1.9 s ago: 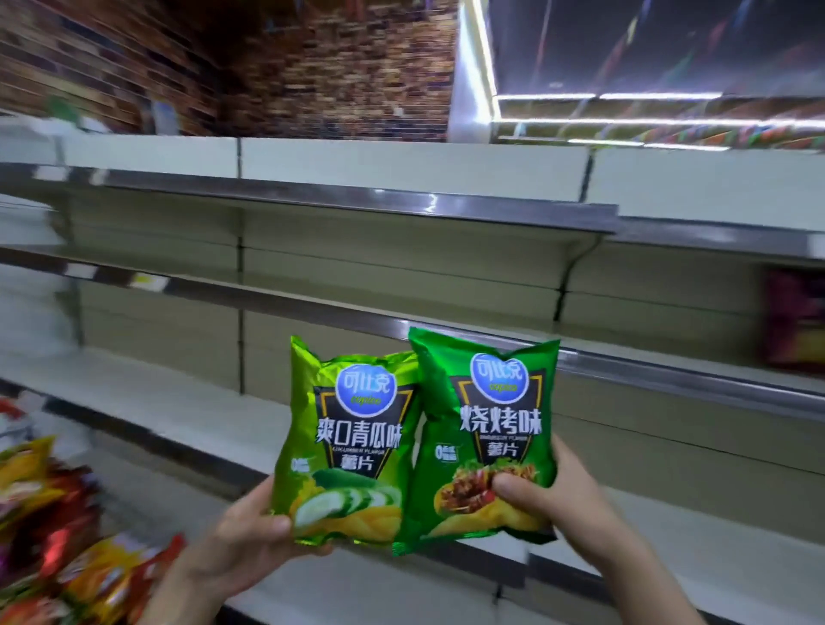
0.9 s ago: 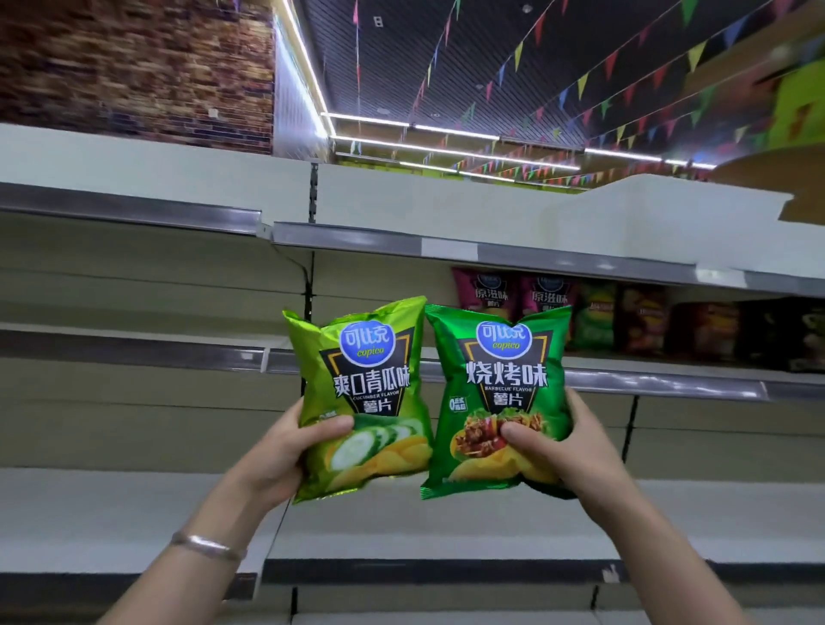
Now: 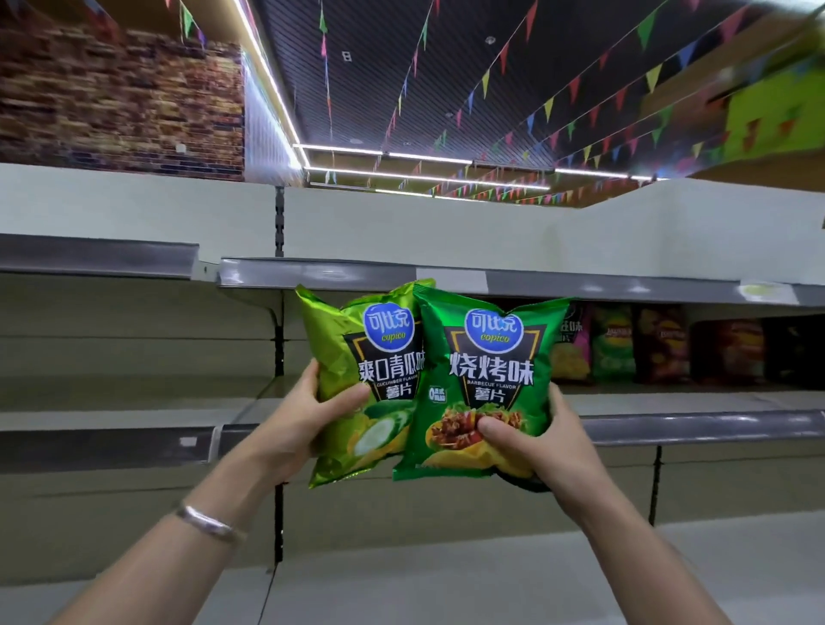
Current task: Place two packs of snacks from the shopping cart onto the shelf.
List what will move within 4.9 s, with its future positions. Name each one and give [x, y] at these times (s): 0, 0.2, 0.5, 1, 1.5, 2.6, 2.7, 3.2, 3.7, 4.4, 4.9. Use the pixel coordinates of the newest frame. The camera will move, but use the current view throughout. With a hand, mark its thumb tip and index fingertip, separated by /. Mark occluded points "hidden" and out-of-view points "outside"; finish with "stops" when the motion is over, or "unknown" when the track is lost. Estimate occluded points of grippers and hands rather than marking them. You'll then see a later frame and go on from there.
light green cucumber chip bag: [367, 384] [352, 372] [354, 373] [338, 357] [328, 346] [332, 343] [335, 343] [335, 339] stops
green barbecue chip bag: [483, 387] [474, 388] [493, 396] [446, 369] [417, 347] [421, 348] [420, 349] [415, 344] [411, 344] [413, 333] [413, 333]
left hand: [371, 401]/[365, 355] [361, 374]/[350, 344] [349, 372]/[360, 353] unknown
right hand: [475, 434]/[503, 383] [464, 440]/[485, 386] [494, 433]/[494, 391] [456, 358]/[459, 367] [404, 347]/[435, 338] [422, 354]/[438, 344] [424, 352]/[442, 339] [425, 353]/[436, 327] [427, 350]/[447, 317] [351, 356]/[362, 321] [142, 422]/[166, 367]

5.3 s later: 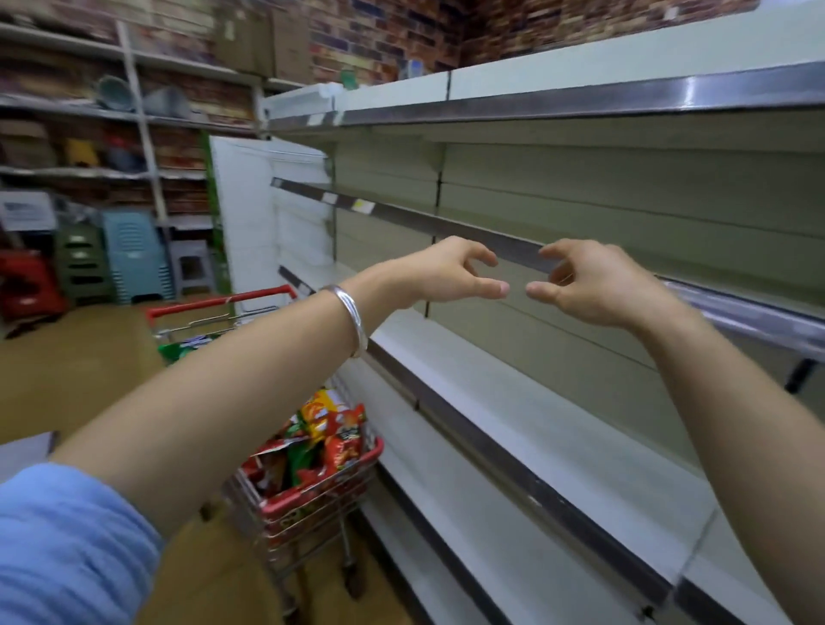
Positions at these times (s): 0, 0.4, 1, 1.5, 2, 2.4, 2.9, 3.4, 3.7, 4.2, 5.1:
green barbecue chip bag: [187, 348] [187, 348] [187, 348] [187, 348] [189, 344] [190, 342] [193, 344] [199, 349] [186, 344] [194, 289] [408, 260]
yellow potato stick bag: hidden [279, 337] [279, 337] [279, 337] [276, 336] [285, 343] [289, 349] [285, 345] [275, 326] [270, 288] [498, 268]
left hand: [510, 289]/[495, 263] [352, 279]/[342, 263] [246, 276]/[233, 276] [187, 302]/[176, 308] [194, 341]/[177, 354] [202, 342]/[194, 351] [207, 344]/[199, 353] [210, 343]/[207, 354] [193, 344]/[190, 351] [188, 292]/[208, 298] [379, 264]/[430, 259]
right hand: [520, 287]/[536, 253] [358, 281]/[372, 250] [264, 290]/[277, 272] [247, 309]/[267, 302] [270, 330]/[283, 333] [272, 330]/[294, 337] [262, 337]/[301, 348] [253, 331]/[296, 333] [253, 323]/[268, 321] [245, 289]/[261, 283] [462, 281]/[496, 266]

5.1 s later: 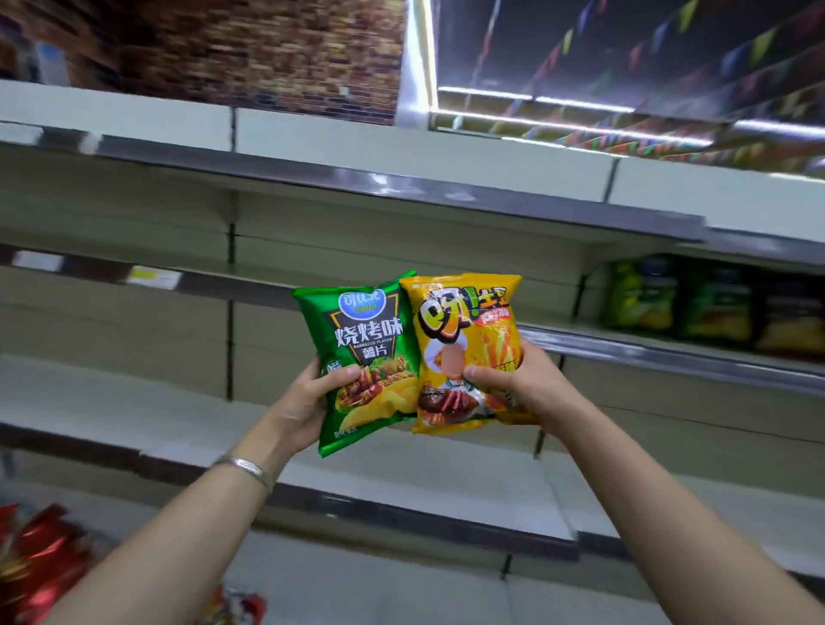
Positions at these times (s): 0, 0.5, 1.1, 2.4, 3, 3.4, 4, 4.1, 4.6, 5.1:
green barbecue chip bag: [365, 361] [566, 363] [652, 343] [815, 353] [781, 317] [760, 314] [753, 316] [745, 316] [759, 311] [759, 311]
yellow potato stick bag: [467, 350] [687, 381] [776, 376] outside outside outside outside outside outside outside
left hand: [368, 382]/[364, 349] [597, 382]/[553, 350] [676, 356]/[638, 334] [816, 338]/[806, 351] [771, 309]/[775, 306] [753, 313]/[751, 305] [775, 310]/[708, 290] [755, 300]/[688, 293] outside outside
right hand: [464, 375]/[476, 351] [684, 405]/[690, 384] [794, 405]/[766, 381] outside outside outside outside outside outside outside

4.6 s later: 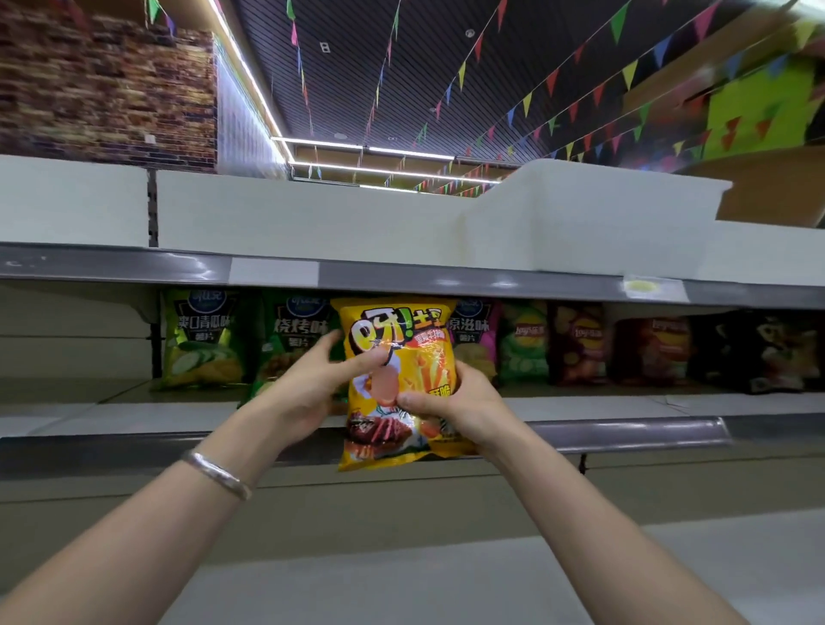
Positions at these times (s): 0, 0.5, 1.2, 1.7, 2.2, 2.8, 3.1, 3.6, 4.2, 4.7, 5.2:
yellow potato stick bag: [398, 380] [558, 416] [705, 398] [743, 385] outside outside outside outside outside outside outside
left hand: [394, 356]/[365, 328] [569, 404]/[529, 370] [697, 362]/[672, 367] [737, 354]/[699, 358] outside/[809, 349] outside outside outside outside outside outside
right hand: [398, 402]/[415, 372] [580, 415]/[587, 387] [734, 385]/[719, 392] [767, 373]/[756, 379] outside outside outside outside outside outside outside

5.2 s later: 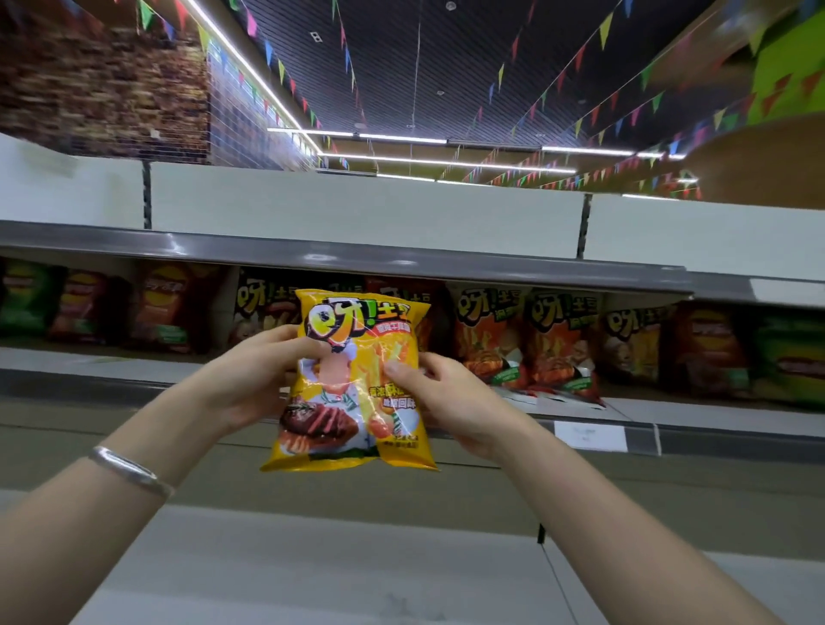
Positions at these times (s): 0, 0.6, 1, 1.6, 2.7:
yellow potato stick bag: [355, 380] [374, 373] [360, 368] [354, 388] [295, 362]
left hand: [335, 357]/[342, 342] [352, 356]/[355, 332] [339, 355]/[340, 330] [330, 351]/[340, 358] [268, 345]/[276, 338]
right hand: [380, 364]/[382, 366] [392, 349]/[392, 357] [384, 359]/[379, 357] [376, 363]/[369, 377] [318, 340]/[316, 351]

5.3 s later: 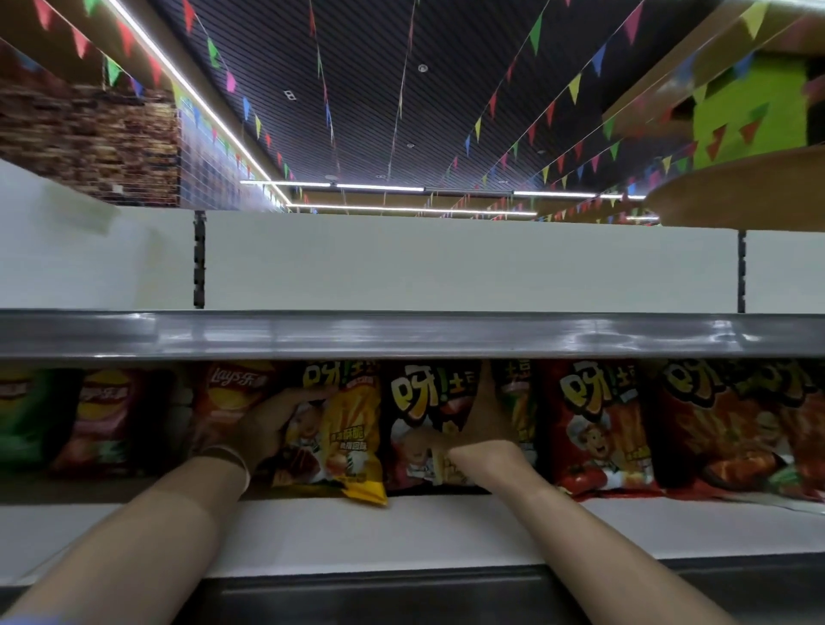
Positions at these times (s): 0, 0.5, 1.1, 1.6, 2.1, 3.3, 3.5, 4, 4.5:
yellow potato stick bag: [331, 429] [310, 426] [303, 424] [294, 419] [295, 417] [321, 423] [314, 421] [314, 421] hidden
left hand: [335, 395]/[330, 411] [321, 394]/[317, 379] [310, 383]/[278, 355] [294, 373]/[277, 358] [293, 389]/[260, 348] [354, 482]/[325, 380] [360, 474]/[306, 437] [160, 572]/[99, 461] unknown

